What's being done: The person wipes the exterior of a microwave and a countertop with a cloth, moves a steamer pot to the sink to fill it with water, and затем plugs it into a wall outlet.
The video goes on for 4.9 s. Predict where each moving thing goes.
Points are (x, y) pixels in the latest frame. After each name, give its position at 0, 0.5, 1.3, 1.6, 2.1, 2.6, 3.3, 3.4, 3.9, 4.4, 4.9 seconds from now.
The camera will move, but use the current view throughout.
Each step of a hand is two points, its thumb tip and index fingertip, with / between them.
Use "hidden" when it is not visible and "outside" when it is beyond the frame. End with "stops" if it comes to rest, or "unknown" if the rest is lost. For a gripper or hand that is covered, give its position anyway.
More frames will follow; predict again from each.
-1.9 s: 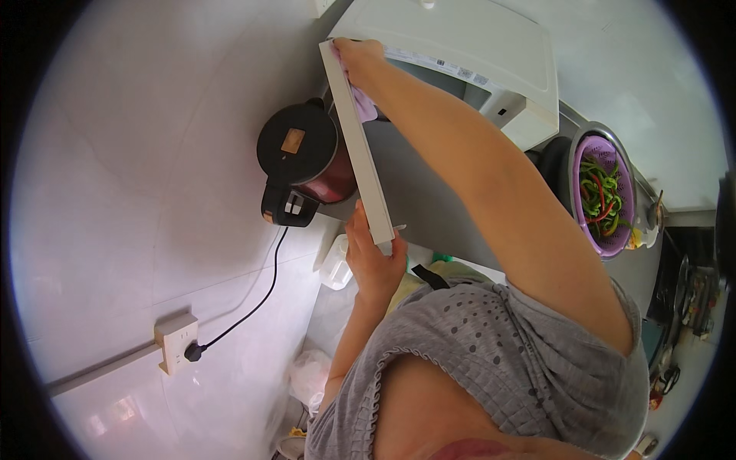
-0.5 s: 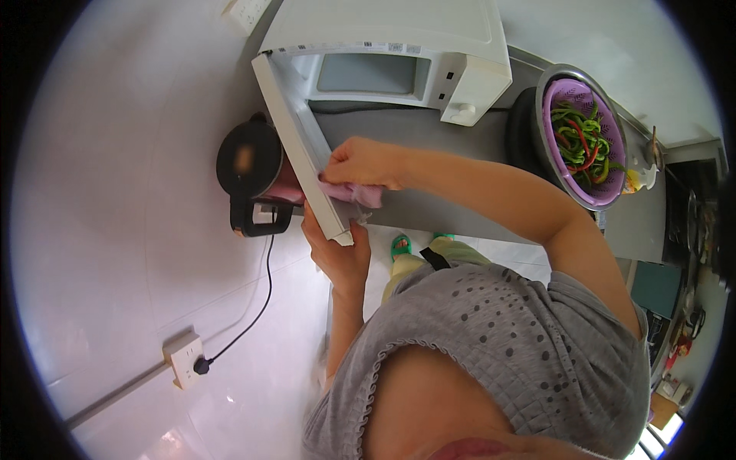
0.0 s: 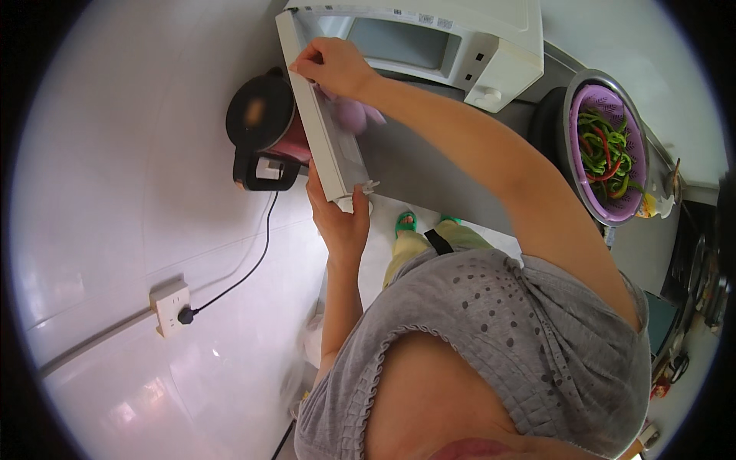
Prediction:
pink cleaning cloth: (352, 113) (356, 220) (383, 160) (387, 167) (377, 132) (373, 159) (373, 176) (376, 180) (378, 183) (398, 163) (399, 170)
white microwave door: (322, 109) (320, 109) (327, 110) (322, 114) (317, 118) (318, 119) (326, 122) stops
left hand: (357, 189)/(317, 161) (355, 192)/(313, 162) (351, 193)/(308, 173) (345, 198)/(305, 181) (343, 198)/(305, 181) (343, 196)/(307, 182) (344, 193)/(309, 183) (349, 196)/(313, 185) (342, 195)/(309, 183) (344, 191)/(314, 181) (340, 193)/(308, 184)
right hand: (296, 68)/(305, 68) (350, 212)/(356, 208) (337, 114)/(334, 106) (372, 159)/(362, 154) (329, 155)/(324, 149) (342, 168)/(340, 160) (361, 172)/(361, 165) (366, 179)/(364, 172) (368, 174)/(365, 170) (355, 198)/(356, 193) (391, 163)/(391, 158)

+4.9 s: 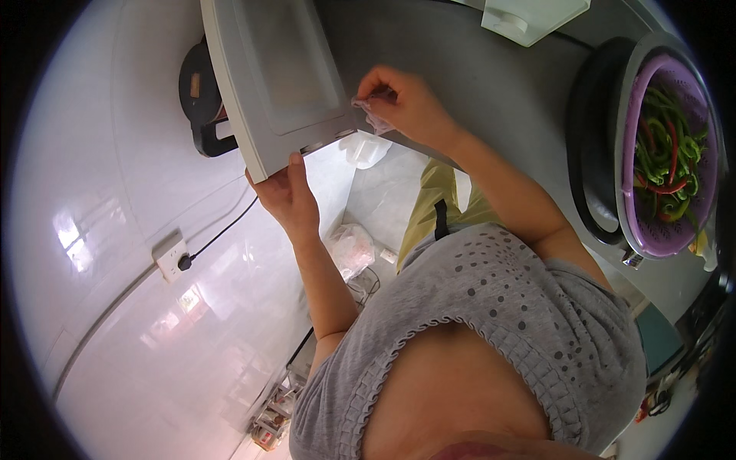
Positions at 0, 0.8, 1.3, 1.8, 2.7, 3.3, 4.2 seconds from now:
pink cleaning cloth: (375, 117) (381, 120) (375, 140) (377, 128) (398, 131) (381, 50) (504, 103)
white microwave door: (279, 75) (280, 75) (273, 77) (273, 73) (276, 62) (275, 62) outside
left hand: (294, 153)/(261, 145) (294, 156)/(261, 148) (293, 157)/(259, 149) (294, 156)/(265, 143) (300, 150)/(269, 136) (304, 156)/(279, 143) (473, 20)/outside
right hand: (364, 109)/(365, 103) (369, 111)/(366, 107) (366, 118)/(362, 118) (365, 110)/(360, 105) (388, 124)/(368, 101) (366, 60)/(364, 22) (491, 146)/(499, 114)

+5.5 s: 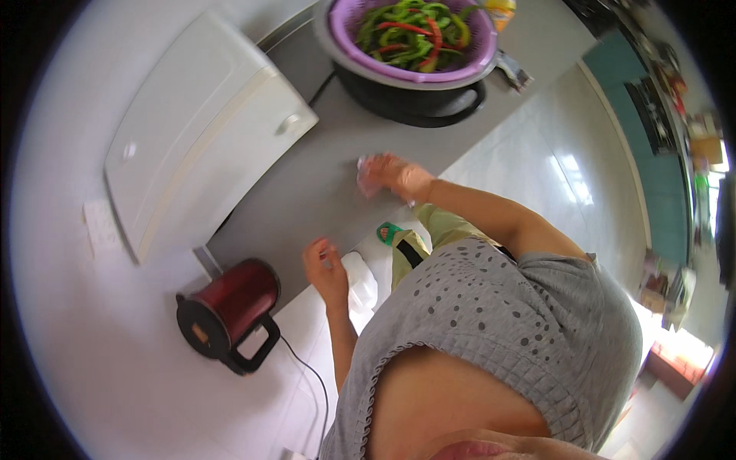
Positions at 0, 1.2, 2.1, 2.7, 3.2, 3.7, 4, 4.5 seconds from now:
pink cleaning cloth: (369, 175) (563, 86) (538, 36) (501, 33) (602, 75) (534, 50) (548, 45) (504, 51)
left hand: (332, 249)/(327, 243) (533, 147)/(531, 143) (513, 19)/outside (498, 10)/outside (495, 7)/outside (501, 3)/outside (499, 13)/(482, 0) (506, 1)/outside
right hand: (386, 190)/(361, 183) (571, 91)/(564, 84) (542, 50)/(541, 36) (513, 45)/(505, 30) (601, 72)/(600, 70) (547, 60)/(539, 48) (555, 54)/(549, 43) (515, 58)/(504, 47)

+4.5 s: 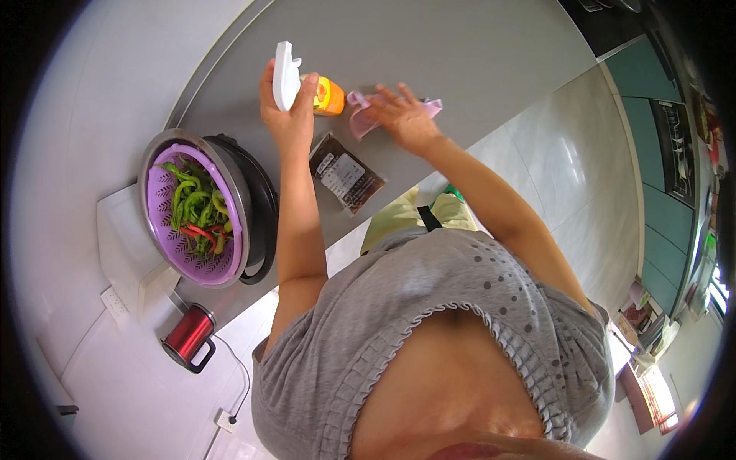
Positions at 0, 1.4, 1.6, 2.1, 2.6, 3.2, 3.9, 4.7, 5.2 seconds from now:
pink cleaning cloth: (374, 114) (399, 182) (461, 214) (580, 303) (606, 287) (656, 254) (684, 251) (702, 240) (697, 241)
orange spray bottle: (312, 91) (327, 221) (338, 235) (591, 268) (649, 228) (693, 192) (710, 201) hidden hidden
brown seasoning packet: (346, 174) (386, 141) (465, 158) (594, 272) (611, 261) (656, 239) (681, 242) (700, 234) (705, 215)
left hand: (314, 77)/(280, 64) (316, 200)/(310, 181) (339, 210)/(336, 194) (606, 252)/(605, 241) (657, 215)/(663, 199) (696, 192)/(696, 184) (713, 198)/(713, 192) unknown
right hand: (393, 119)/(375, 107) (398, 154)/(403, 148) (472, 183)/(477, 180) (591, 280)/(591, 280) (611, 269)/(609, 271) (656, 246)/(653, 249) (682, 245)/(680, 249) (701, 237)/(699, 238) (699, 236)/(697, 232)

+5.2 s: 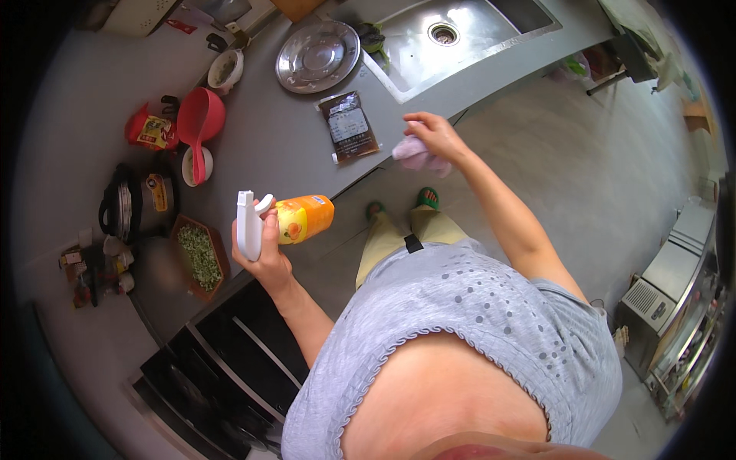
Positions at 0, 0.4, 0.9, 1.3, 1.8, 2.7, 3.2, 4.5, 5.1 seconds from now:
pink cleaning cloth: (419, 154) (465, 137) (448, 102) (439, 99) stops
orange spray bottle: (291, 220) (295, 162) (282, 132) (280, 125) (281, 120) (285, 129) (283, 133) (282, 140) (282, 140)
left hand: (270, 217)/(255, 200) (270, 163)/(259, 149) (267, 132)/(258, 124) (267, 125)/(257, 115) (272, 122)/(264, 111) (280, 138)/(265, 121) (291, 154)/(263, 139) (497, 159)/(495, 152) (630, 139)/(631, 136)
right hand: (410, 123)/(405, 117) (467, 107)/(458, 106) (462, 75)/(448, 77) (453, 93)/(454, 85) (460, 100)/(462, 86) (472, 102)/(473, 91) (466, 97)/(467, 85) (511, 83)/(504, 78) (502, 113)/(499, 104)

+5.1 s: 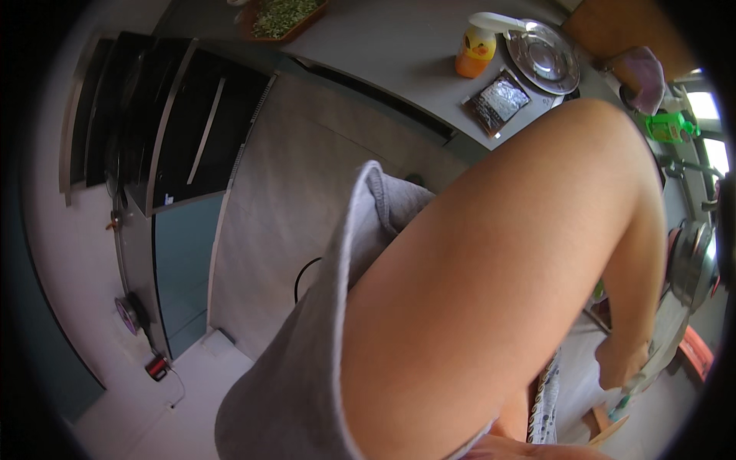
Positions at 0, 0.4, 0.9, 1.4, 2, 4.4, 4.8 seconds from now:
steel steamer tier with lid: (697, 262) (697, 262) (697, 262) (697, 262) (697, 266) (712, 282) (704, 218)
left hand: (599, 354)/(601, 354) (597, 380)/(596, 381) (604, 359)/(602, 360) (627, 246)/(631, 248) (642, 246)/(645, 244) unknown
right hand: (559, 238)/(564, 233) (552, 262)/(553, 256) (569, 307)/(569, 305) (672, 319)/(677, 316) (711, 270)/(717, 273) unknown

